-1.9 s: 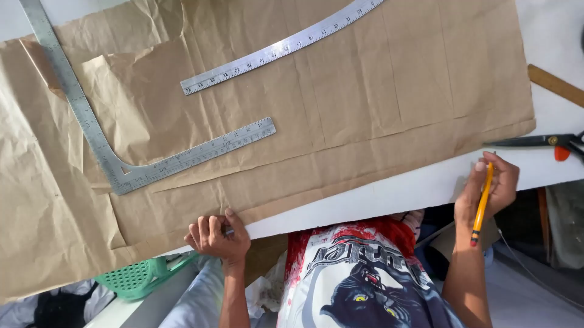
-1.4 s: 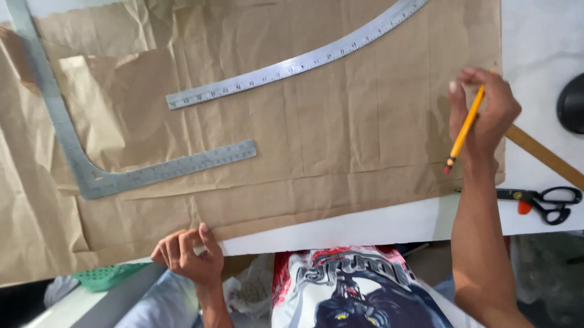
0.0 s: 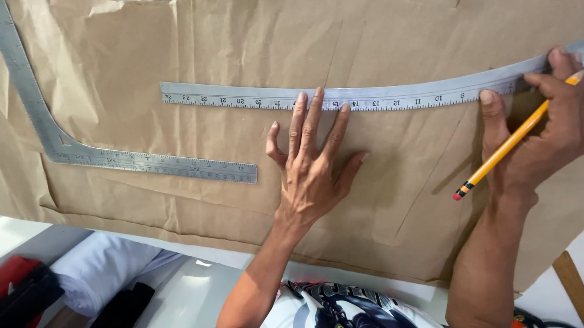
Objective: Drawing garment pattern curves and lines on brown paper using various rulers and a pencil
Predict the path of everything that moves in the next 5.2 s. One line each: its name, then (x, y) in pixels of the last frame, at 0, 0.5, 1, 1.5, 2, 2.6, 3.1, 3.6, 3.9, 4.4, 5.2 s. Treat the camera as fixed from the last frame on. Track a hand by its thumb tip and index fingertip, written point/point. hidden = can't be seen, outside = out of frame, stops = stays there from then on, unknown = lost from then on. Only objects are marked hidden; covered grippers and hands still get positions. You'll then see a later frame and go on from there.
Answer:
yellow pencil: (515, 138) (512, 145) (513, 144) (522, 130) (520, 128) (519, 125) (516, 131) outside (546, 140) (533, 138) (532, 139)
curved metal ruler: (395, 97) (393, 95) (392, 97) (401, 93) (400, 93) (397, 92) (390, 95) (384, 101) (387, 99) (394, 97) (400, 96)
left hand: (364, 147)/(347, 107) (368, 157)/(346, 114) (368, 160)/(346, 119) (369, 159)/(345, 118) (370, 157)/(345, 116) (370, 157)/(346, 116) (368, 157)/(346, 116) (366, 158)/(347, 115) (365, 157)/(346, 115) (368, 156)/(346, 117) (370, 156)/(347, 115)
right hand: (491, 86)/(527, 76) (488, 88)/(527, 80) (488, 87)/(527, 77) (488, 85)/(532, 72) (487, 81)/(528, 73) (489, 79)/(526, 71) (490, 83)/(528, 66) outside (526, 84)/(543, 62) (504, 84)/(546, 62) (511, 84)/(550, 61)

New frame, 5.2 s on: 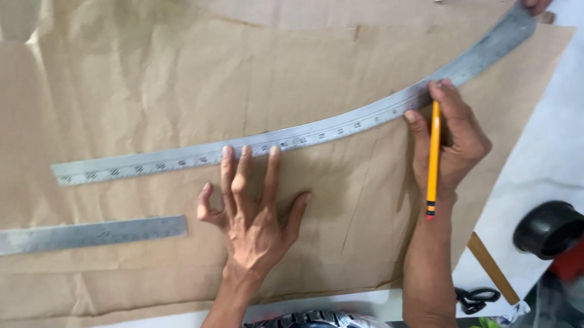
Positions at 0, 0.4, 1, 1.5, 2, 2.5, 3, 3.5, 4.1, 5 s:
yellow pencil: (434, 153) (433, 148) (433, 148) (433, 146) (458, 91) (352, 87) (424, 58) (462, 26) (357, 76) (468, 282)
left hand: (304, 188)/(274, 151) (303, 189)/(275, 150) (304, 189)/(276, 150) (302, 190)/(275, 150) (306, 193)/(274, 148) (300, 193)/(272, 151) (296, 190)/(273, 150) (296, 191)/(273, 149) (296, 192)/(274, 151) (298, 192)/(269, 167)
right hand: (410, 107)/(434, 87) (408, 106)/(434, 87) (408, 106)/(434, 86) (407, 106)/(432, 85) (440, 82)/(446, 65) (262, 107)/(294, 113) (338, 83)/(363, 91) (418, 13)/(449, 17) (287, 96)/(312, 106) (451, 251)/(439, 234)

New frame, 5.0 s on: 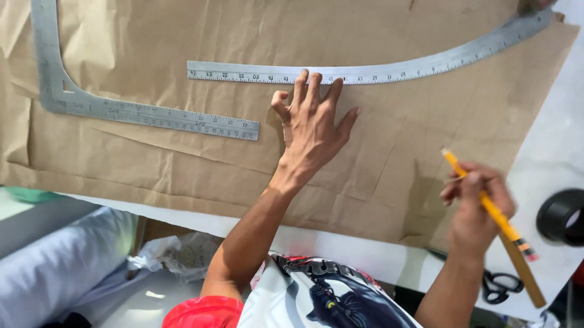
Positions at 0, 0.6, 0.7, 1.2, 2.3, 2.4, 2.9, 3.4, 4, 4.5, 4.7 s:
yellow pencil: (488, 204) (422, 308) (408, 312) (400, 303) (400, 291) (402, 292) (449, 259) (364, 58) (286, 5) stops
left hand: (353, 111)/(336, 87) (345, 246)/(342, 245) (333, 246)/(331, 244) (298, 219)/(290, 223) (267, 215)/(243, 235) (267, 215)/(243, 234) (268, 215)/(248, 231) stops
right hand: (474, 171)/(465, 169) (428, 272)/(433, 269) (419, 280)/(423, 272) (413, 273)/(416, 264) (413, 267)/(414, 261) (414, 268)/(414, 258) (466, 205)/(457, 189) (348, 75)/(365, 79) (371, 220)/(371, 224) (358, 242)/(355, 265) (358, 241)/(355, 266)

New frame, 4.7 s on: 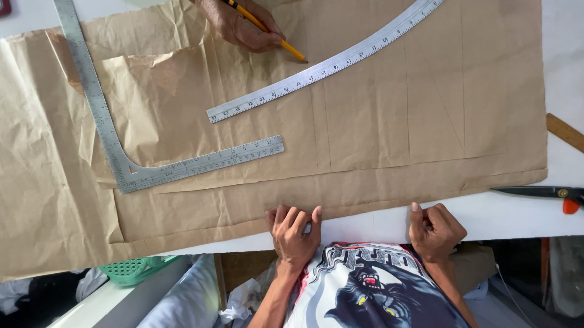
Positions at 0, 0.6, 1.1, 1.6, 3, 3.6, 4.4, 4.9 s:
left hand: (317, 206)/(305, 229) (317, 207)/(308, 229) (317, 207)/(308, 229) (316, 207)/(308, 228) (347, 103)/(331, 84) (353, 92)/(334, 65) stops
right hand: (416, 204)/(425, 230) (414, 202)/(418, 223) (416, 201)/(418, 224) (416, 201)/(417, 223) (432, 120)/(436, 122) (435, 75)/(436, 79) unknown

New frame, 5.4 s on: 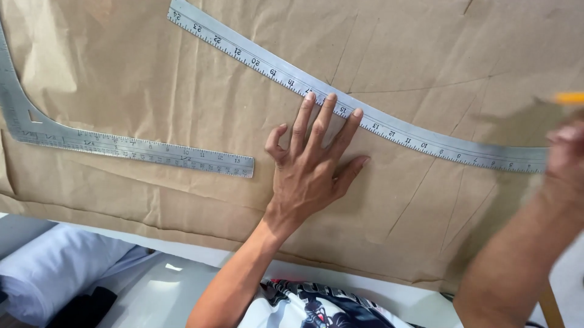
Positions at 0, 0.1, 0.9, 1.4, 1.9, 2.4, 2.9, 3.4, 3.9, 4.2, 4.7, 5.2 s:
yellow pencil: (571, 97) (538, 83) (423, 98) (455, 82) (432, 101) outside outside outside outside outside outside outside
curved metal ruler: (394, 129) (393, 129) (388, 128) (388, 130) (386, 134) (382, 145) (391, 143) (384, 150) (244, 301) (232, 283) (238, 276) (236, 279)
left hand: (367, 154)/(359, 112) (367, 153)/(359, 113) (366, 151)/(358, 112) (367, 152)/(359, 110) (367, 153)/(359, 110) (356, 158)/(349, 123) (349, 129)/(347, 106) (352, 137)/(372, 111) (242, 272)/(230, 270) (230, 255)/(208, 254) (229, 248)/(207, 250) (228, 248)/(206, 256)
right hand: outside/(566, 111) (540, 100)/(538, 95) (356, 84)/(356, 84) (387, 71)/(391, 77) (372, 86)/(370, 89) (568, 241)/(516, 235) (386, 305)/(384, 326) (397, 308)/(383, 311) (398, 302)/(381, 309) (397, 295)/(381, 305) (398, 291)/(382, 301) (399, 299)/(382, 305)

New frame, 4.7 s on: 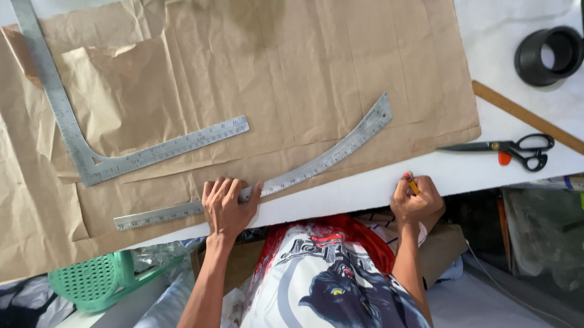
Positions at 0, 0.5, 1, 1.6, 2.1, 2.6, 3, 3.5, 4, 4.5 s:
yellow pencil: (413, 186) (415, 186) (414, 187) (412, 187) (413, 188) (411, 187) (411, 187) (404, 164) (424, 64) (438, 167)
curved metal ruler: (272, 187) (271, 185) (271, 187) (273, 178) (285, 165) (282, 160) (306, 123) (282, 82) (268, 77) (268, 77)
left hand: (259, 183)/(244, 192) (257, 179)/(244, 192) (258, 179)/(245, 192) (269, 186)/(246, 184) (248, 204)/(245, 203) (265, 185)/(261, 187) (282, 141)/(282, 113) (272, 115)/(278, 92) (302, 194)/(308, 189) (288, 191)/(292, 188)
right hand: (413, 172)/(409, 191) (414, 172)/(410, 191) (414, 171)/(409, 189) (413, 171)/(409, 191) (413, 174)/(412, 192) (413, 173)/(409, 191) (414, 173)/(409, 189) (409, 158)/(415, 153) (419, 81)/(429, 56) (437, 162)/(432, 188)

